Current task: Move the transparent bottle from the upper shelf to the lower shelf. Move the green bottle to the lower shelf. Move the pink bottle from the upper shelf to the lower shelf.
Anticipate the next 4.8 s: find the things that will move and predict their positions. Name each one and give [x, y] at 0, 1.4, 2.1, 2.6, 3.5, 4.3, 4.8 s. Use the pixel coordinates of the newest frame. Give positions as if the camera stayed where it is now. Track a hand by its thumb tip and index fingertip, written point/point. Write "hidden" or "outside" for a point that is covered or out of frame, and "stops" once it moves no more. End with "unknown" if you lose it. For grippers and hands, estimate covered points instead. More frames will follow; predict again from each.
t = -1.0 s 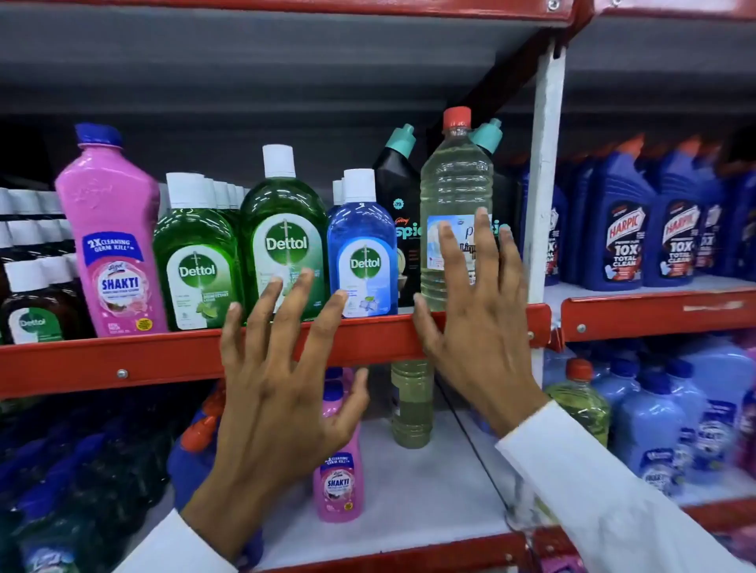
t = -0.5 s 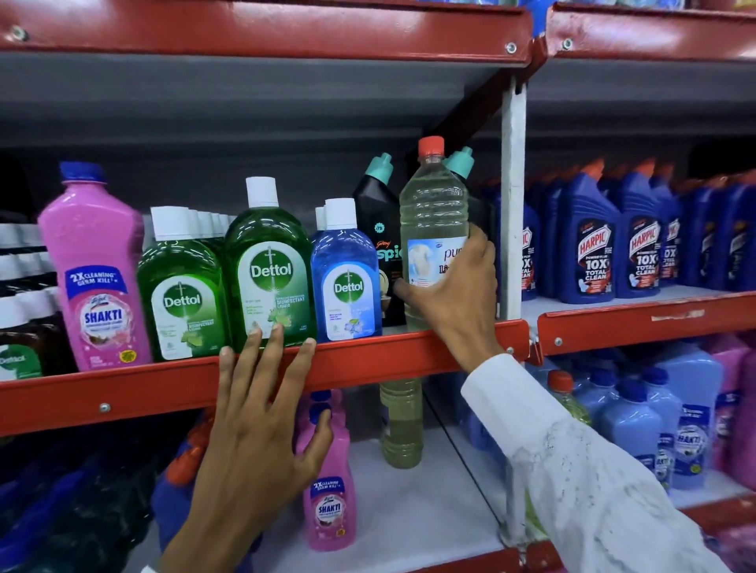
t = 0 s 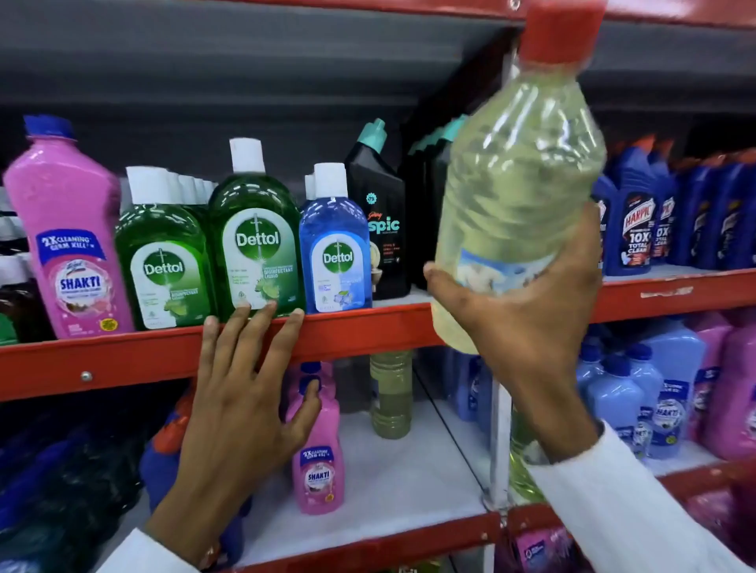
transparent bottle with red cap: [515, 189] [404, 407] [399, 398] stops
yellow-green bottle with red cap: [523, 451] [523, 451] [554, 420] [584, 421] [420, 438] [418, 432] [418, 432]
pink Shakti bottle with blue cap: [68, 233] [68, 233] [68, 233] [68, 233] [68, 233] [68, 233] [42, 234]
left hand: [311, 380]/[292, 312] [306, 371]/[290, 314] [378, 377]/[347, 314] [372, 377]/[347, 314] [290, 380]/[274, 321] [173, 397]/[149, 341] [124, 409]/[106, 345]
right hand: [431, 265]/[532, 190] [373, 426]/[416, 388] [512, 447]/[571, 420] [524, 426]/[595, 407] [385, 462]/[438, 420] [247, 355]/[298, 278] [1, 223]/[35, 105]

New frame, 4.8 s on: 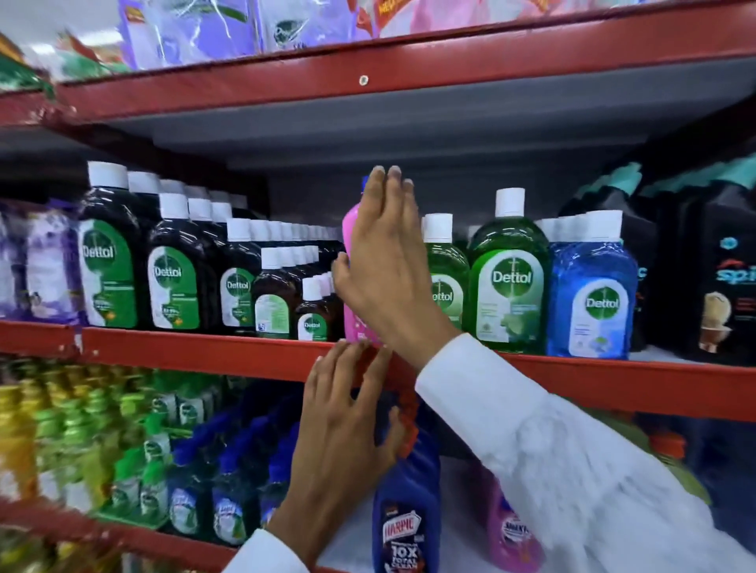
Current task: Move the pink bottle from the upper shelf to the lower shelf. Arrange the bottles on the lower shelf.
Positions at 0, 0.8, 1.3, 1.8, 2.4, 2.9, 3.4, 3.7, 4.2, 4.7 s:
pink Shakti bottle with blue cap: [358, 262] [394, 241] [559, 487] [514, 506] [517, 515] stops
left hand: [393, 410]/[384, 353] [393, 405]/[378, 358] [407, 398]/[385, 345] [400, 400]/[383, 345] [377, 455]/[355, 408] [396, 568]/[387, 526] [392, 568]/[387, 523] [393, 554]/[366, 518] outside/[491, 542] outside/[502, 553]
right hand: [344, 253]/[384, 171] [358, 222]/[404, 75] [520, 463]/[552, 382] [491, 497]/[511, 432] [496, 501]/[522, 461] outside/[426, 535] [427, 571]/[431, 540] outside/[451, 559] outside/[536, 545] outside/[538, 554]

